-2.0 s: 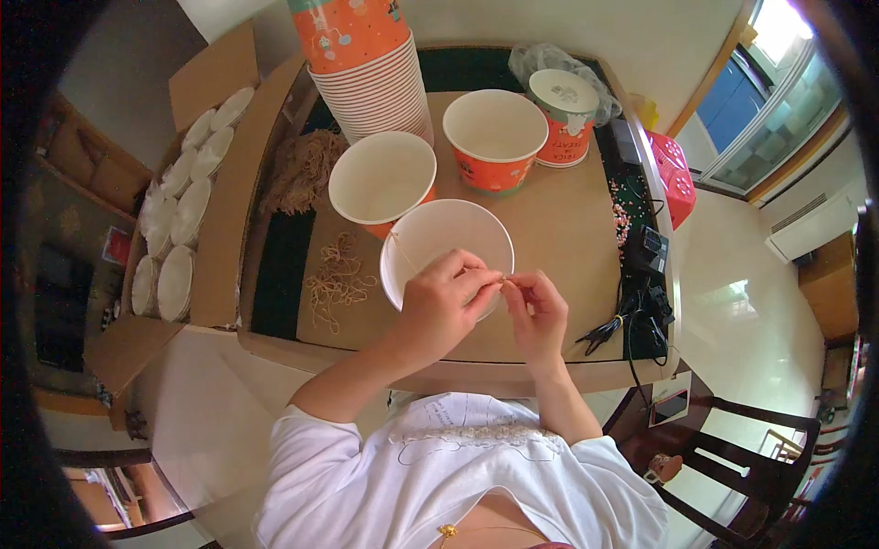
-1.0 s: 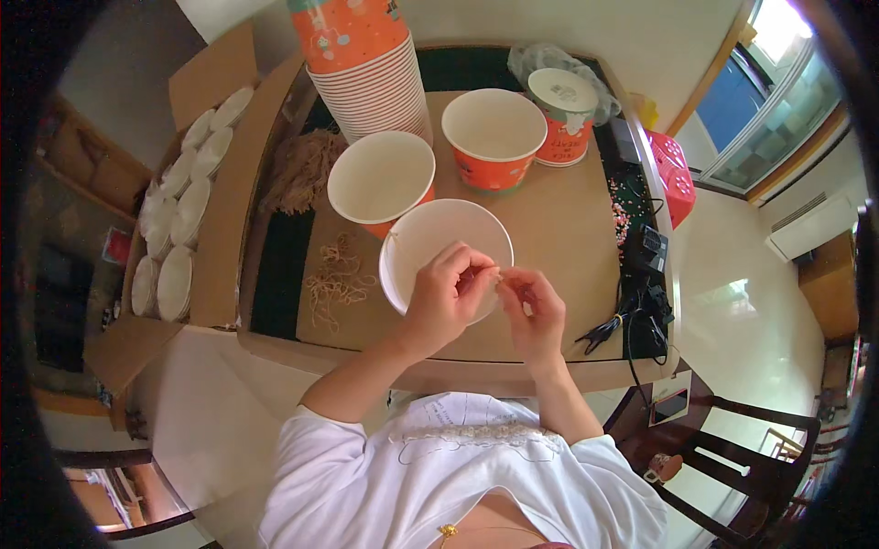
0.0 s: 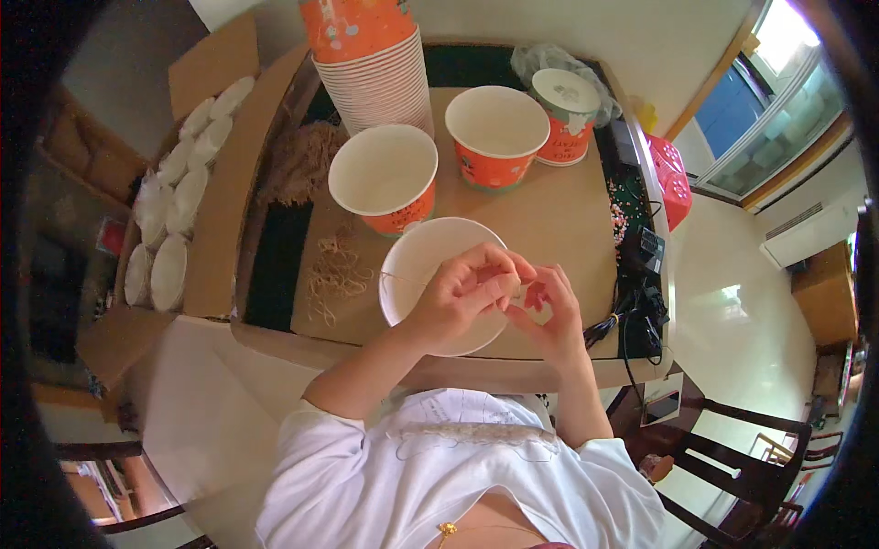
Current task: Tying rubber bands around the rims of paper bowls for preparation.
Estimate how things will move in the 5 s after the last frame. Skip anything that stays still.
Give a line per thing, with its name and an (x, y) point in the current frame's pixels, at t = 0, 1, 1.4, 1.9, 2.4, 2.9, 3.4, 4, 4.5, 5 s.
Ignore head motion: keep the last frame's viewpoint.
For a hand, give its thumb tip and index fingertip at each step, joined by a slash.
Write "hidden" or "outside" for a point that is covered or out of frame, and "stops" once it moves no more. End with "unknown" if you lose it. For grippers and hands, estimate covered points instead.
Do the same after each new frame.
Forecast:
orange paper bowl: (442, 280) (480, 292) (474, 309) (484, 316) (609, 58) (576, 64) (564, 103) stops
orange paper bowl: (385, 178) (385, 178) (385, 178) (385, 178) (385, 178) (385, 178) (385, 178) (385, 178) (385, 178) (420, 209)
thin tan string: (519, 294) (475, 273) (472, 246) hidden hidden hidden hidden hidden hidden hidden
left hand: (506, 272)/(506, 277) (417, 258)/(419, 219) (436, 249)/(439, 258) (450, 267)/(456, 271) (593, 55)/outside (564, 73)/(560, 29) (494, 166)/(500, 148) outside (399, 343)/(408, 325) (352, 261)/(348, 257)
right hand: (513, 299)/(517, 283) (539, 284)/(546, 278) (530, 258)/(532, 262) (524, 272)/(515, 282) (647, 97)/(663, 54) (617, 99)/(626, 62) (623, 151)/(618, 116) outside (403, 249)/(382, 226) (451, 266)/(436, 251)

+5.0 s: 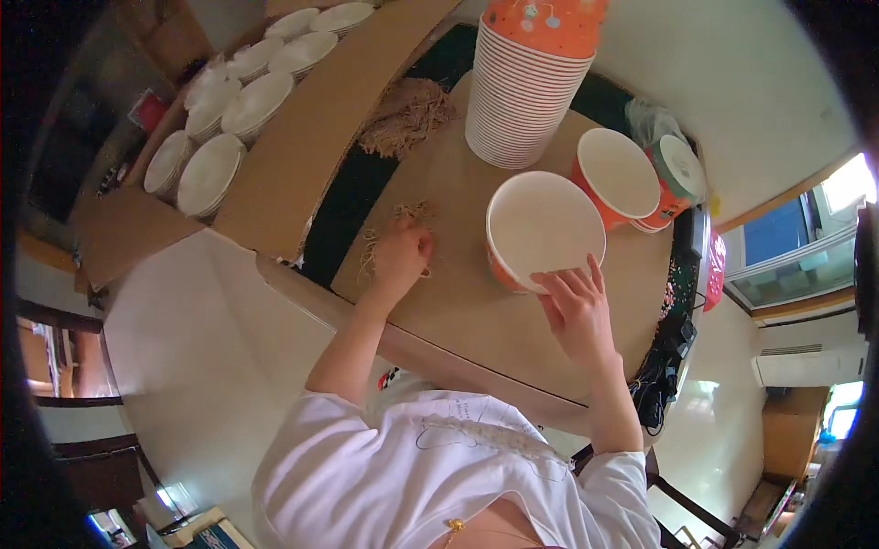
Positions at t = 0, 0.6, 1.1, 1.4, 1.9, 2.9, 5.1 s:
orange paper bowl: (544, 232) (554, 240) (554, 240) (553, 240) (564, 259) (560, 262) (539, 264)
thin tan string: hidden (505, 298) (563, 363) (597, 402) (563, 325) (602, 371) (560, 320)
left hand: (427, 240)/(424, 234) (494, 300)/(495, 294) (419, 248)/(427, 236) (476, 235)/(493, 226) (555, 325)/(569, 312) (540, 357)/(533, 357) (551, 293)/(546, 292)
right hand: (544, 295)/(540, 276) (506, 305)/(502, 292) (658, 354)/(654, 361) (648, 395)/(642, 393) (567, 335)/(555, 337) (538, 365)/(538, 361) (545, 351)/(554, 344)

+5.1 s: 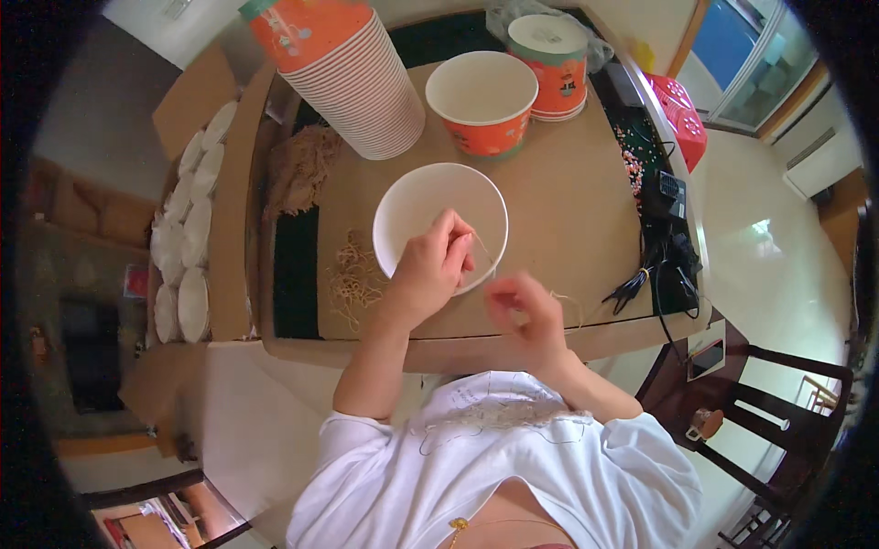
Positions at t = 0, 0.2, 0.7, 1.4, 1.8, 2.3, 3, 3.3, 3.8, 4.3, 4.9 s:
orange paper bowl: (439, 222) (437, 243) (421, 247) (494, 190) (492, 194) (513, 200) (488, 208) (477, 216) (470, 221) (465, 212) (443, 218)
thin tan string: (490, 261) (482, 293) (464, 334) (460, 324) (480, 355) (476, 354) (473, 321) (476, 320) (488, 318) (470, 315) (460, 306)
left hand: (467, 241)/(464, 242) (481, 238)/(485, 245) (484, 247)/(481, 245) (455, 254)/(438, 250) (481, 261)/(473, 260) (481, 275)/(472, 271) (487, 270)/(481, 262) (493, 267)/(494, 266) (488, 248)/(490, 238) (487, 268)/(514, 259) (494, 239)/(496, 250)
right hand: (490, 298)/(494, 287) (455, 347)/(448, 337) (499, 261)/(494, 243) (514, 253)/(515, 246) (512, 241)/(506, 233) (510, 259)/(503, 255) (521, 249)/(517, 246) (521, 243)/(520, 236) (526, 243)/(519, 237) (525, 231)/(520, 228) (508, 265)/(511, 255)

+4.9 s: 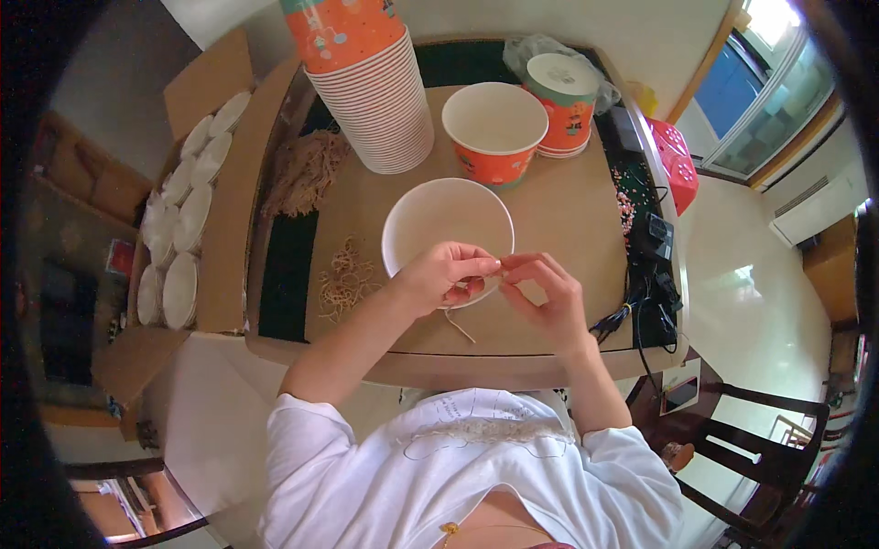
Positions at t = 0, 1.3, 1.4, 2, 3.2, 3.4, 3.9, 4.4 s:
left hand: (494, 263)/(494, 273) (470, 283)/(474, 279) (469, 280)/(473, 275) (466, 277)/(473, 261) (470, 266)/(470, 263) stops
right hand: (504, 288)/(509, 279) (486, 278)/(493, 277) stops

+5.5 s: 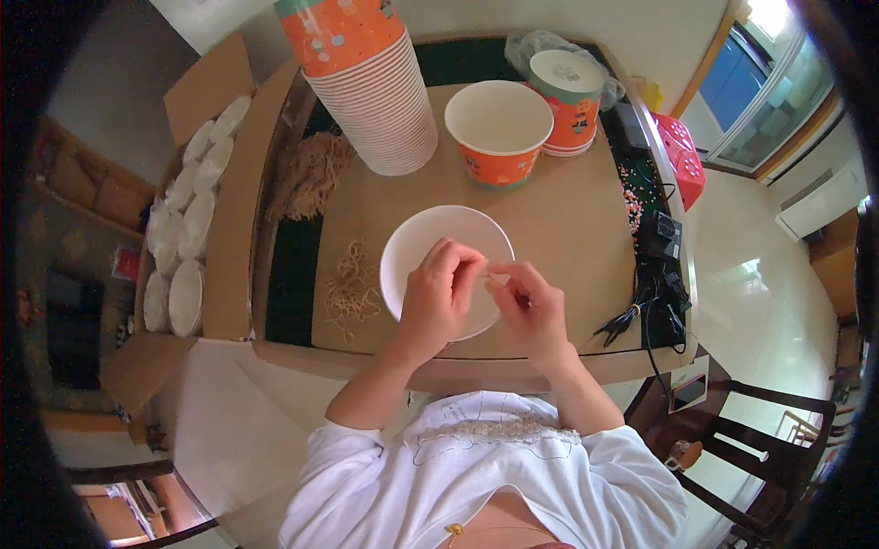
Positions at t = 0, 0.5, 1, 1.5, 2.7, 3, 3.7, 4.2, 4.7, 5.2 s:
orange paper bowl: (446, 268) (451, 271) (450, 258) (466, 257) (512, 232) (479, 230) (460, 239) (446, 244) (446, 238) (450, 237)
thin tan string: (485, 276) (488, 286) (464, 267) (452, 264) (499, 243) (486, 257) (504, 308) (542, 298) (469, 274) (475, 273)
left hand: (481, 265)/(477, 264) (473, 287)/(471, 280) (430, 255)/(427, 251) (402, 222)/(399, 220) (455, 274)/(458, 264) (490, 294)/(486, 290) (489, 300)/(497, 290) (491, 295)/(488, 283) (457, 270)/(457, 257) (477, 279)/(473, 270)
right hand: (494, 284)/(497, 282) (509, 293)/(510, 290) (507, 299)/(507, 292) (508, 310)/(504, 303) (551, 208)/(541, 202) (536, 277)/(528, 266) (531, 314)/(516, 300) (631, 302)/(637, 277) (501, 300)/(497, 295) (490, 296)/(492, 289)

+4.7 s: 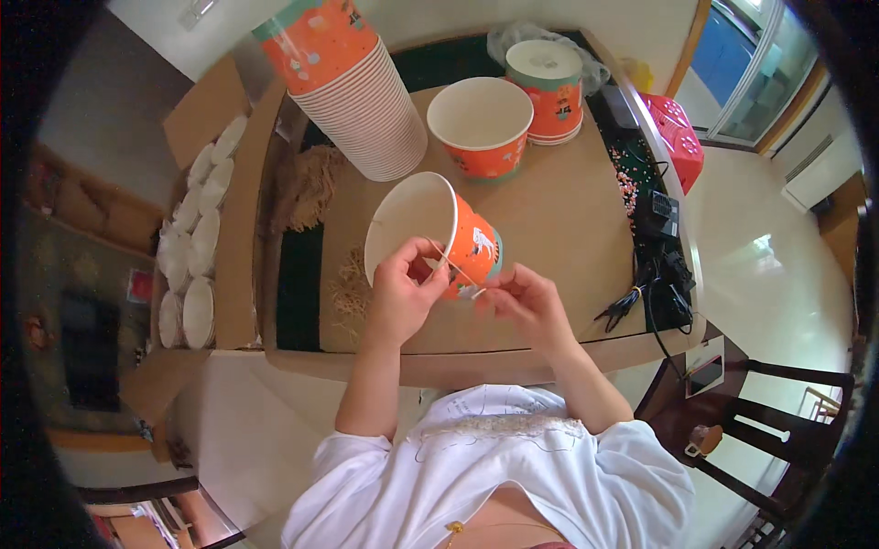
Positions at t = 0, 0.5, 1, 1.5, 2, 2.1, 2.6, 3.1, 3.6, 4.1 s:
orange paper bowl: (433, 236) (436, 235) (436, 235) (447, 226) (446, 230) (445, 230) (447, 225) (448, 230) (446, 231) (445, 236)
thin tan string: (457, 269) (463, 268) (474, 266) (483, 283) (506, 274) (507, 271) (491, 257) (490, 256) (488, 264) (496, 267)
left hand: (445, 266)/(445, 254) (465, 273)/(462, 264) (481, 274)/(475, 265) (492, 289)/(491, 274) (502, 271)/(492, 277) (500, 262)/(490, 266) (485, 265)/(485, 253) (484, 269)/(488, 245) (478, 275)/(486, 252) (490, 270)/(489, 264)
right hand: (491, 292)/(486, 287) (481, 289)/(481, 282) (502, 277)/(502, 277) (511, 297)/(509, 296) (505, 286)/(508, 282) (509, 281)/(511, 279) (503, 261)/(505, 261) (503, 255)/(507, 253) (498, 268)/(500, 263) (501, 273)/(502, 269)

